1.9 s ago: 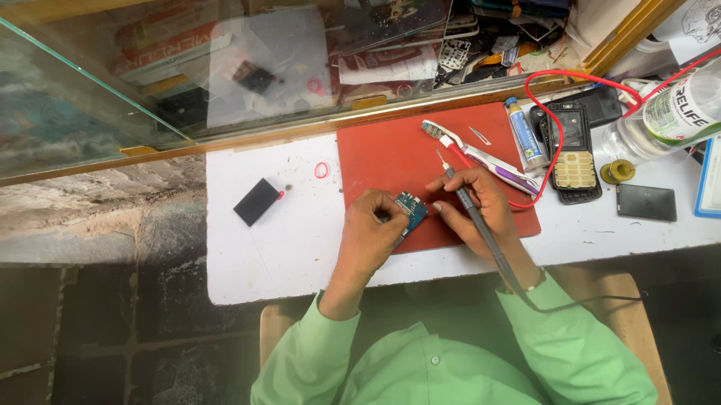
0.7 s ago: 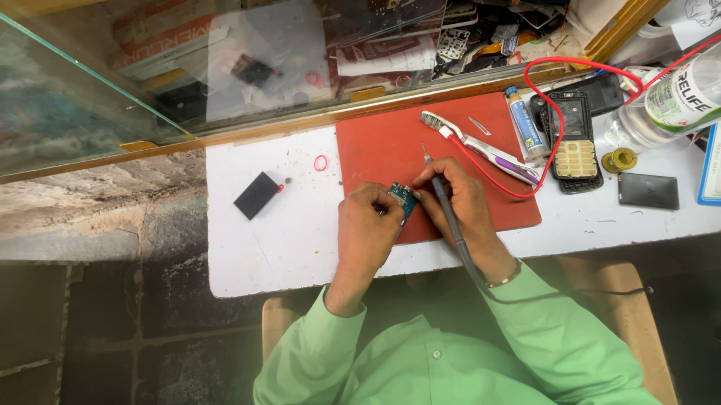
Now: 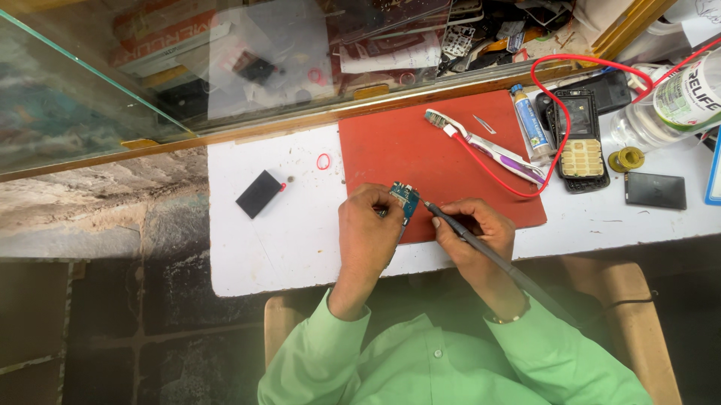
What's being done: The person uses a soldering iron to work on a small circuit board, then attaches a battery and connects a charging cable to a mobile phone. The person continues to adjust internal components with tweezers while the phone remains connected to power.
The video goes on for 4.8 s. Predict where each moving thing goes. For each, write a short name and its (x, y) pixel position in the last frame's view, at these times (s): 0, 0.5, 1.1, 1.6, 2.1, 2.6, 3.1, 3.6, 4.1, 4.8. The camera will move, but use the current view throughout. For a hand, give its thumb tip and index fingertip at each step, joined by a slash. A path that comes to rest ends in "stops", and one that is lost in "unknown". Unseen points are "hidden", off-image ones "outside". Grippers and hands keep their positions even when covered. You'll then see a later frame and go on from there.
black soldering iron: (482, 247) (480, 243) (481, 242) (481, 242) (483, 243) (480, 236) (467, 225) (473, 221) (486, 229) (488, 236)
right hand: (438, 219)/(444, 212) (433, 213)/(437, 206) (432, 212)/(436, 205) (434, 212)/(437, 205) (436, 213)/(441, 207) (443, 204)/(446, 194) (426, 190)/(418, 178) (434, 190)/(426, 175) (449, 202)/(437, 189) (450, 209)/(437, 197)

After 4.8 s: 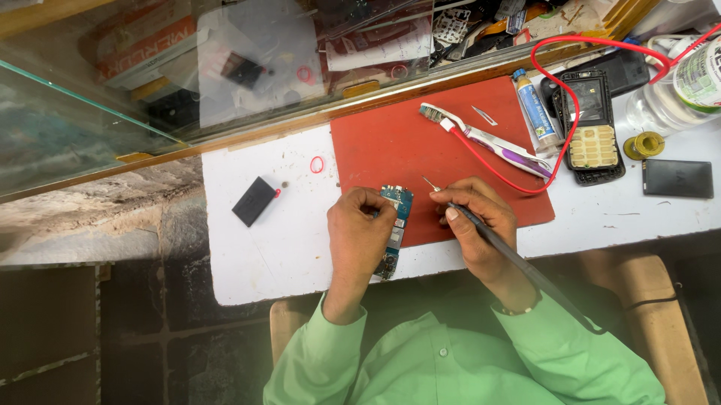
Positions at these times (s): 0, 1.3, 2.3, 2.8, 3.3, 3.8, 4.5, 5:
right hand: (450, 210)/(436, 197) (427, 215)/(424, 200) (425, 212)/(425, 199) (426, 212)/(425, 199) (426, 211)/(425, 199) (427, 210)/(426, 198) (437, 206)/(434, 196) (436, 208)/(432, 197)

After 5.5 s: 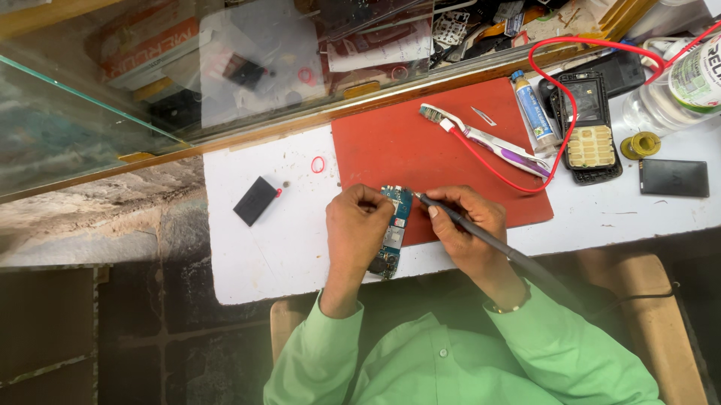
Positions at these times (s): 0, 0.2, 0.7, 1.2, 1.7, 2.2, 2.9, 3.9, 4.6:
black soldering iron: (480, 233) (464, 237) (474, 236) (487, 239) (487, 238) (470, 227) (467, 224) (494, 240) (489, 240)
right hand: (431, 207)/(432, 193) (428, 209)/(426, 184) (444, 205)/(440, 186) (448, 208)/(438, 195) (448, 206)/(438, 195) (423, 202)/(419, 186) (414, 201)/(414, 185) (463, 216)/(469, 199) (453, 220)/(457, 206)

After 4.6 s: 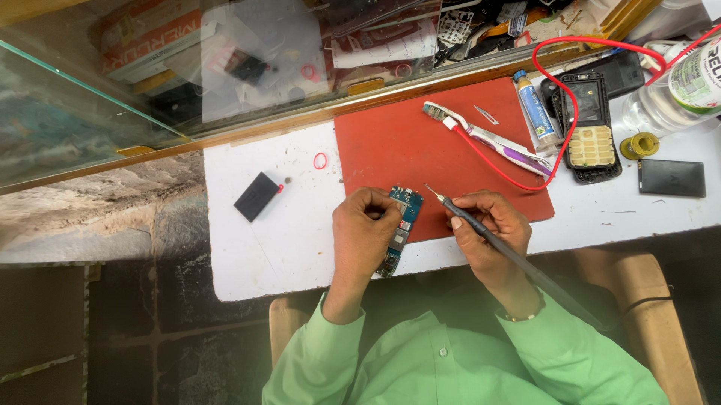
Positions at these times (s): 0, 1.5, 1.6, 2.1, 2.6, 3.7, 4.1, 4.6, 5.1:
right hand: (454, 218)/(458, 204) (449, 221)/(448, 208) (448, 222)/(448, 209) (441, 220)/(442, 207) (440, 219)/(441, 207) (438, 219)/(440, 206) (440, 220)/(439, 207) (441, 218)/(442, 206) (444, 220)/(446, 209)

